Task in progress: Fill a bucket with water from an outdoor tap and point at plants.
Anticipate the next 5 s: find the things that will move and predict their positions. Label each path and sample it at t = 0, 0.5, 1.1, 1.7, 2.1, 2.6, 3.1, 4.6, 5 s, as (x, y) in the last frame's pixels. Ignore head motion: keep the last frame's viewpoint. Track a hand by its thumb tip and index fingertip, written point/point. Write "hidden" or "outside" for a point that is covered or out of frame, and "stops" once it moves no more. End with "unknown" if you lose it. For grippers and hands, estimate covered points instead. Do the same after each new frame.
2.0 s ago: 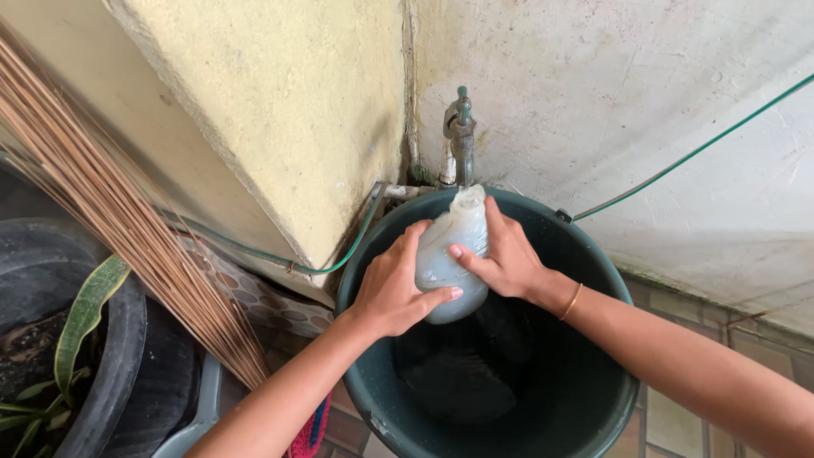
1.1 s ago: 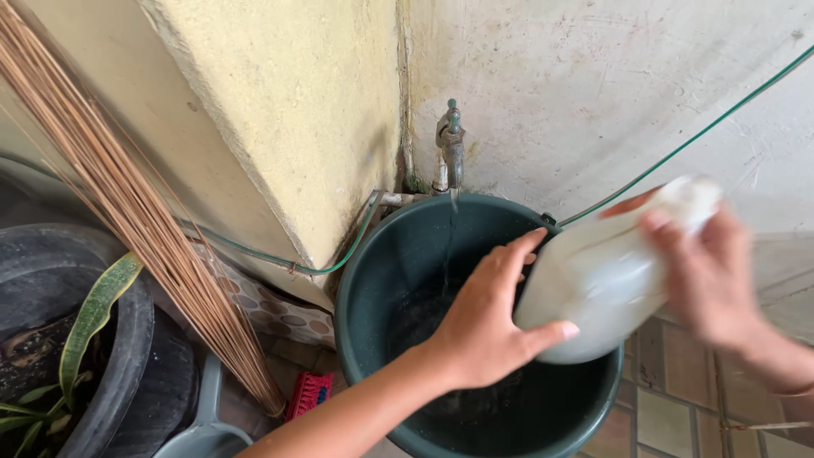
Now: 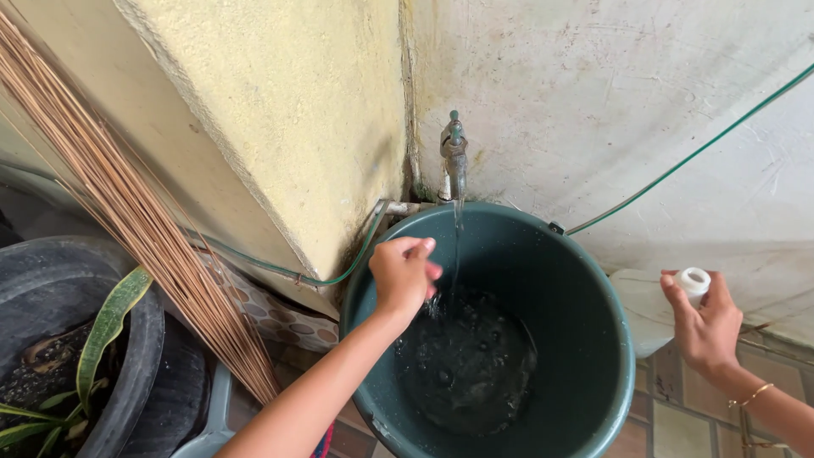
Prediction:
white plastic jug: (651, 308) (652, 327) (681, 307) stops
left hand: (432, 241)/(435, 251) (383, 230)/(382, 273) (392, 240)/(388, 269) (385, 245)/(383, 258) (389, 256)/(393, 219) (389, 255)/(395, 238) (390, 258)/(396, 256) (392, 262)/(394, 263) (393, 262)/(395, 263)
right hand: (666, 277)/(679, 282) (661, 311)/(672, 314) (690, 222)/(677, 258) (526, 201)/(528, 196) (512, 207)/(513, 202) (515, 212)/(513, 192) (509, 220)/(501, 189) (513, 219)/(501, 208) (513, 220)/(501, 209)

